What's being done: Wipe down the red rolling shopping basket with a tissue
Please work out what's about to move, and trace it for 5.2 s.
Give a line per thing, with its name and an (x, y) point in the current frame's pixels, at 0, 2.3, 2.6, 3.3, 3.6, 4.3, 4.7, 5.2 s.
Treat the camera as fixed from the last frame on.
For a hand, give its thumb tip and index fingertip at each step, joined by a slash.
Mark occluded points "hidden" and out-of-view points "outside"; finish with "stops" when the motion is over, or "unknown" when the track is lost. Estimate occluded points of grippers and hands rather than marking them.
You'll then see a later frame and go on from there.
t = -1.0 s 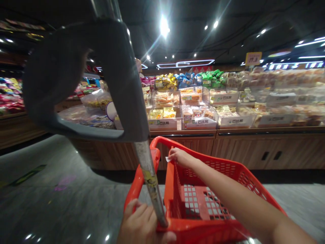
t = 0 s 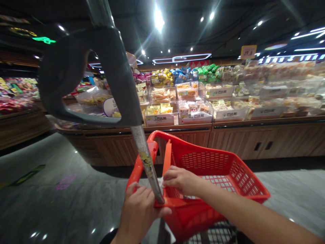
red rolling shopping basket: (198, 182) (206, 189) (206, 189) (206, 189) (206, 189) (205, 189) (203, 185) (201, 185)
white tissue: (161, 182) hidden outside outside outside (203, 196) (177, 207) (178, 206)
right hand: (169, 186)/(161, 187) (188, 237)/(191, 243) (191, 231)/(194, 238) outside outside (210, 204)/(202, 194) (185, 215)/(172, 198) (187, 217)/(174, 200)

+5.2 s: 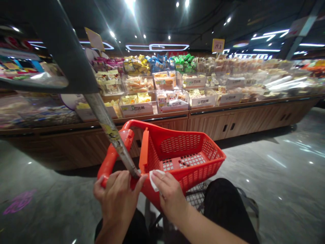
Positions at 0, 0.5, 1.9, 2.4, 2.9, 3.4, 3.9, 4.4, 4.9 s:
red rolling shopping basket: (176, 160) (175, 159) hidden (174, 159) (170, 160) (169, 161) (169, 161) (168, 162) (164, 160)
white tissue: (155, 179) (161, 177) (176, 173) (178, 173) (187, 174) (194, 172) (196, 173) (188, 174) (199, 174)
right hand: (163, 186)/(151, 175) (168, 182)/(157, 172) (181, 181)/(171, 169) (185, 179)/(176, 167) (192, 179)/(183, 167) (199, 178)/(190, 166) (201, 178)/(192, 166) (195, 182)/(185, 168) (203, 178)/(194, 168)

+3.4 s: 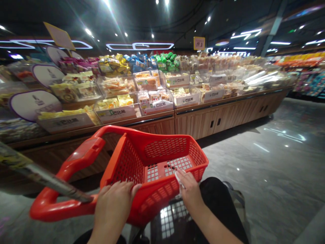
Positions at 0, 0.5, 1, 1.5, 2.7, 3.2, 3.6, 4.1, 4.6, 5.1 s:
red rolling shopping basket: (151, 169) (151, 170) (150, 171) (147, 169) (144, 171) (140, 172) (140, 171) (138, 172) stops
white tissue: (178, 178) (180, 179) (171, 181) (184, 179) (191, 185) (193, 189) (199, 189) (201, 192) (196, 181) (189, 184)
left hand: (137, 184)/(132, 188) (135, 185)/(129, 190) (131, 186)/(125, 192) (158, 180)/(157, 181) (153, 182)/(152, 183) (148, 184)/(147, 184) (145, 185)/(144, 184) (140, 185)/(140, 183) (185, 187)/(186, 184) (179, 190)/(180, 190)
right hand: (184, 183)/(174, 172) (186, 183)/(175, 172) (179, 188)/(168, 175) (188, 182)/(178, 173) (198, 185)/(186, 173) (201, 188)/(188, 176) (207, 189)/(193, 176) (207, 186)/(196, 177) (199, 188)/(196, 183) (195, 187)/(189, 187)

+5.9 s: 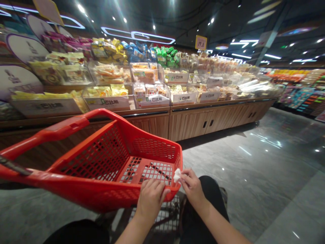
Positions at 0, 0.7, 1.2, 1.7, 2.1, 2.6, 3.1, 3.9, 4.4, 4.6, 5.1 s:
red rolling shopping basket: (123, 165) (120, 167) (119, 169) (118, 170) (119, 169) (119, 168) (119, 170) (121, 173) (124, 175) (125, 174) (130, 169)
white tissue: (177, 176) (178, 182) (175, 183) (176, 183) (176, 171) (174, 170) (176, 163) (176, 172) (174, 180) (174, 183) (172, 183)
left hand: (167, 188)/(165, 189) (165, 196)/(162, 198) (160, 201)/(159, 204) (158, 203)/(157, 206) (155, 204)/(154, 206) (149, 209)/(146, 208) (151, 220)/(144, 213) outside/(131, 225) (130, 224)/(122, 222) (140, 216)/(137, 211) (156, 209)/(158, 213)
right hand: (181, 180)/(177, 180) (182, 183)/(178, 184) (179, 184)/(174, 185) (179, 184)/(176, 186) (179, 172)/(176, 174) (177, 173)/(174, 175) (178, 164)/(177, 166) (179, 172)/(177, 175) (178, 180)/(176, 182) (177, 187)/(173, 188) (175, 190)/(170, 191)

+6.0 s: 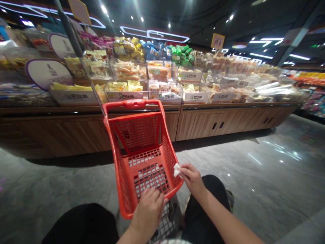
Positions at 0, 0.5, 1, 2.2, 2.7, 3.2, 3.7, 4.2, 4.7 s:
red rolling shopping basket: (144, 157) (147, 154) (148, 153) (145, 153) (145, 155) (142, 158) (145, 163) (149, 161) (149, 161)
white tissue: (177, 170) (175, 167) (173, 168) (167, 170) (166, 173) (160, 191) (165, 190) (162, 192) (163, 183)
left hand: (165, 198)/(165, 201) (161, 198)/(161, 201) (155, 198)/(153, 200) (169, 188)/(166, 193) (164, 196)/(161, 204) (159, 204)/(158, 211) (160, 217)/(158, 223) (156, 215)/(154, 221) (157, 211)/(153, 211)
right hand: (181, 174)/(177, 173) (179, 171)/(176, 170) (177, 173)/(172, 169) (172, 173)/(166, 171) (172, 177)/(165, 174) (168, 193)/(158, 190) (173, 192)/(163, 188) (172, 192)/(161, 189) (170, 184)/(162, 179)

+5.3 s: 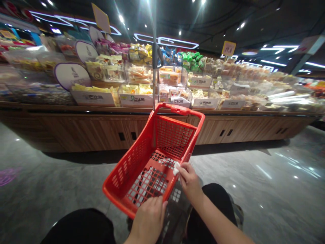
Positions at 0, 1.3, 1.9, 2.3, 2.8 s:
red rolling shopping basket: (155, 161) (151, 162) (150, 164) (151, 165) (148, 168)
white tissue: (176, 168) (172, 167) (169, 169) (173, 163) (170, 168)
left hand: (164, 202)/(164, 206) (151, 207)/(153, 208) (152, 203)/(149, 205) (161, 186)/(161, 192) (156, 191)/(156, 197)
right hand: (179, 174)/(173, 169) (176, 173)/(169, 167) (173, 172)/(167, 167) (177, 167)/(171, 162) (174, 172)/(167, 168)

